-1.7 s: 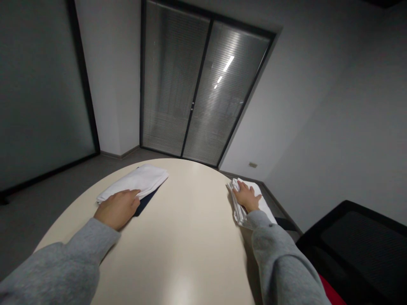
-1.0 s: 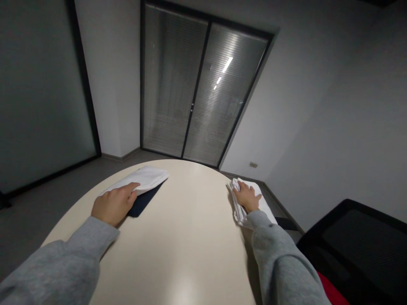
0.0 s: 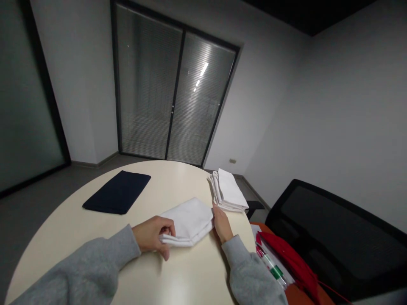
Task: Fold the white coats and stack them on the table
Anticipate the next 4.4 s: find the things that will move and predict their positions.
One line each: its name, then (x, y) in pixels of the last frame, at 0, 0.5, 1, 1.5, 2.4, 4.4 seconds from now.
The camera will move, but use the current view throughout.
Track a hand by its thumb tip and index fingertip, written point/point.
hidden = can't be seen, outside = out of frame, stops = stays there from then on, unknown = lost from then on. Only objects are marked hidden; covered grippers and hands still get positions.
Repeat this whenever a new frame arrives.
white coat: (188, 222) (184, 222) (182, 220) (176, 227) (175, 221) (175, 230)
left hand: (171, 263)/(171, 240) (159, 240)/(157, 233) (161, 215)/(154, 213) (154, 190)/(152, 184) (169, 215)/(171, 209) (153, 257)/(165, 247)
right hand: (214, 205)/(209, 214) (218, 202)/(207, 218) (217, 204)/(208, 224) (205, 214)/(212, 231) (200, 222)/(200, 219) (182, 275)/(177, 275)

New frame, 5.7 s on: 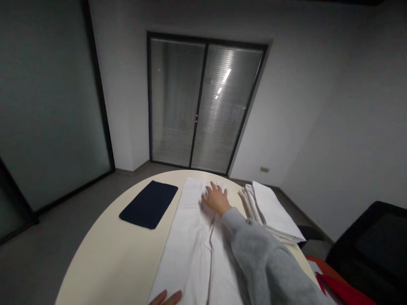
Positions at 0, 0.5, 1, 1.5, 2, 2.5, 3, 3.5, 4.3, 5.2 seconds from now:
white coat: (197, 241) (195, 256) (192, 261) (194, 248) (193, 251) (202, 242) (206, 253) (198, 251) (191, 264) (191, 264)
right hand: (204, 197)/(206, 189) (206, 261)/(202, 239) (208, 261)/(203, 242) (212, 263)/(203, 242) (224, 250)/(221, 248) (230, 252)/(223, 248) (272, 244)/(265, 238) (208, 283)/(201, 245) (211, 243)/(212, 225) (207, 248)/(207, 229)

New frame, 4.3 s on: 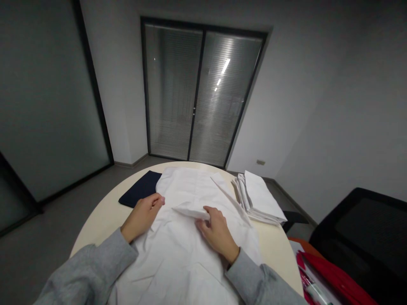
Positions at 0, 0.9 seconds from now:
left hand: (166, 199)/(163, 209) (139, 211)/(135, 207)

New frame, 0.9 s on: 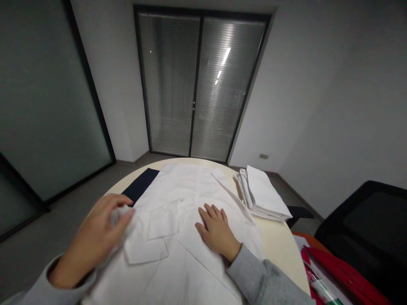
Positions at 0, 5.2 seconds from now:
white coat: (181, 237) (207, 232)
left hand: (133, 211)/(129, 207) (231, 213)/(233, 202)
right hand: (198, 225)/(199, 209) (261, 299)/(245, 258)

